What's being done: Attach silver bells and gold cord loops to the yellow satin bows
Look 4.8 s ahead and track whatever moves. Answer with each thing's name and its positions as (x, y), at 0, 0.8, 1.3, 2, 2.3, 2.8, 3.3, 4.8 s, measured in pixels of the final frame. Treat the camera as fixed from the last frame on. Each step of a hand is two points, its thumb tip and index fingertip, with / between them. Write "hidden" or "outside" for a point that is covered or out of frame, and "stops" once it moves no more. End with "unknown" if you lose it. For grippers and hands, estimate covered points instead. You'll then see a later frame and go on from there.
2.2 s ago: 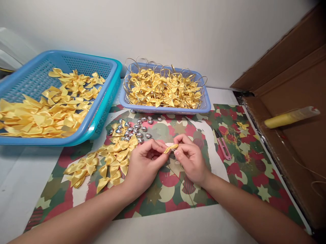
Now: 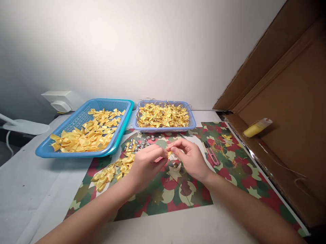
yellow satin bow with silver bell: (169, 154) (168, 153) (173, 155) (165, 153) (163, 156) (166, 184) (165, 189) (167, 190)
needle with yellow thread: (182, 186) (234, 136) (204, 159) (179, 177) (184, 144) (182, 137) (171, 136) (162, 146)
left hand: (166, 156)/(165, 163) (162, 155)/(163, 159) (172, 157)/(168, 156) (171, 154)/(170, 156) (170, 161)/(165, 159) (162, 191)/(166, 194) (162, 198)/(170, 189) (161, 195)/(164, 186)
right hand: (171, 147)/(169, 150) (310, 102)/(308, 110) unknown

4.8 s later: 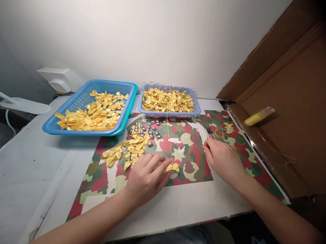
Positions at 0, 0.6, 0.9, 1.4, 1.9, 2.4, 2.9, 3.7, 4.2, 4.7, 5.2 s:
gold cord piece: (204, 146) (173, 151) (169, 152) (167, 154) (168, 155) (172, 155) (167, 159) (170, 161) stops
left hand: (169, 170)/(171, 163) (162, 151)/(160, 156) (166, 149)/(165, 155) (166, 154)/(169, 150) (165, 156)/(167, 153) (166, 157)/(168, 156) (164, 156)/(166, 156) (166, 159)/(169, 158) (165, 160)/(169, 158) (164, 159)/(167, 157) (165, 159)/(167, 157)
right hand: (206, 147)/(206, 153) (192, 150)/(190, 158) (174, 151)/(175, 155) (172, 150)/(172, 148) (174, 151)/(175, 150) (175, 150)/(179, 152) (170, 155)/(173, 153) (172, 157)/(174, 166) (172, 156)/(171, 167) (172, 156)/(173, 167) (172, 157)/(174, 168)

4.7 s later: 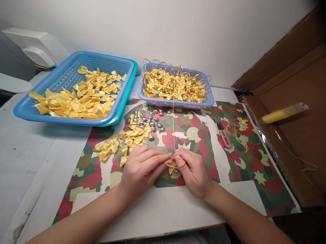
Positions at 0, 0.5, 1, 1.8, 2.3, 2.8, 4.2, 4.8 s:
yellow satin bow with silver bell: (173, 168) (173, 168) (173, 168) (173, 168) (179, 167) (176, 164) (175, 161) (174, 160)
gold cord piece: (174, 163) (173, 162) (170, 165) (174, 168) (179, 168) (177, 168) stops
left hand: (167, 160)/(172, 158) (168, 159)/(171, 157) (170, 161)/(171, 166) (172, 163)/(172, 171) (173, 167)/(175, 162) (172, 165)/(171, 167) (173, 163)/(177, 162) (174, 165)/(175, 163)
right hand: (177, 156)/(177, 169) (177, 158)/(178, 170) (176, 159)/(176, 170) (177, 162)/(181, 171) (187, 163)/(190, 171) (182, 164)/(183, 170) (181, 160)/(182, 167) (180, 160)/(180, 168)

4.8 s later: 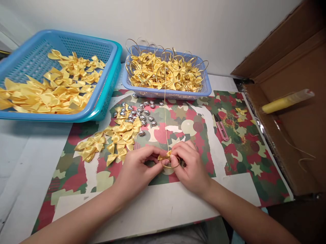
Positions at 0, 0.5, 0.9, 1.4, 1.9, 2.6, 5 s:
yellow satin bow with silver bell: (167, 156) (167, 156) (167, 156) (163, 157) (165, 156) (165, 112) (107, 67)
gold cord piece: (170, 163) (169, 162) (169, 162) (162, 158) (163, 157) (158, 111) (80, 60)
needle with yellow thread: (165, 113) (165, 113) (165, 113) (165, 113) (163, 116) (218, 98) (185, 149)
left hand: (166, 162)/(167, 160) (167, 159)/(170, 159) (166, 158)/(170, 158) (164, 158)/(164, 160) (167, 161)/(165, 164) (163, 113)/(159, 115) (99, 67)/(87, 67)
right hand: (173, 156)/(173, 164) (173, 156)/(173, 164) (172, 155)/(173, 164) (169, 163)/(167, 160) (169, 154)/(167, 162) unknown

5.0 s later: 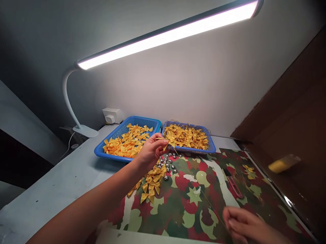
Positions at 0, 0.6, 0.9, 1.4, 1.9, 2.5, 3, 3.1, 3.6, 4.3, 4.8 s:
yellow satin bow with silver bell: (170, 142) (182, 152) (180, 154) (179, 154) (179, 157) (179, 156) (180, 158) (180, 158) (179, 159) (183, 163) (180, 161)
gold cord piece: (162, 139) (177, 154) (176, 156) (171, 151) (171, 154) (170, 153) (174, 162) (174, 163) (175, 165) (172, 163) (171, 162)
needle with yellow thread: (203, 192) hidden hidden hidden hidden (180, 171) (186, 177) (187, 178) (186, 179) (182, 177) (181, 170)
left hand: (169, 142)/(161, 140) (185, 154)/(174, 154) (182, 155)/(172, 155) (178, 154)/(168, 154) (179, 155)/(168, 157) (178, 155)/(167, 155) (177, 159)/(170, 161) (177, 161)/(172, 164) (178, 164)/(176, 168) (175, 178)/(180, 185) (180, 161)/(169, 159)
right hand: (225, 209)/(227, 218) (182, 156)/(184, 156) (179, 158)/(180, 161) (179, 166)/(183, 163) (174, 169)/(181, 166) (179, 165)/(183, 169) (184, 165)/(190, 173) (184, 165)/(191, 174) (184, 165)/(190, 173) (187, 181)/(198, 187) (182, 172)/(189, 181)

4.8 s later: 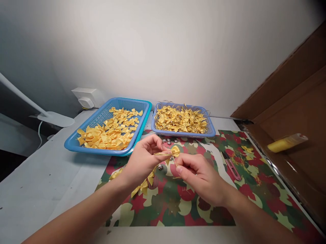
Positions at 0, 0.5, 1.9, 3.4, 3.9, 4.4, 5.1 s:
yellow satin bow with silver bell: (173, 153) (173, 155) (176, 163) (170, 151) (170, 151) (170, 152) (171, 155)
gold cord piece: (162, 155) (160, 151) (167, 155) (161, 143) (161, 143) (161, 144) (160, 151)
needle with yellow thread: (175, 165) (178, 176) (179, 177) (183, 152) (181, 164) stops
left hand: (173, 153)/(160, 152) (173, 156)/(159, 149) (175, 164)/(163, 157) (170, 151)/(160, 149) (169, 151)/(160, 149) (168, 151)/(159, 149) (170, 155)/(162, 153)
right hand: (176, 168)/(185, 177) (178, 165)/(186, 174) (179, 161)/(184, 167) (192, 151)/(185, 149) (183, 151)/(179, 155) (185, 151)/(182, 157) (184, 153)/(181, 158)

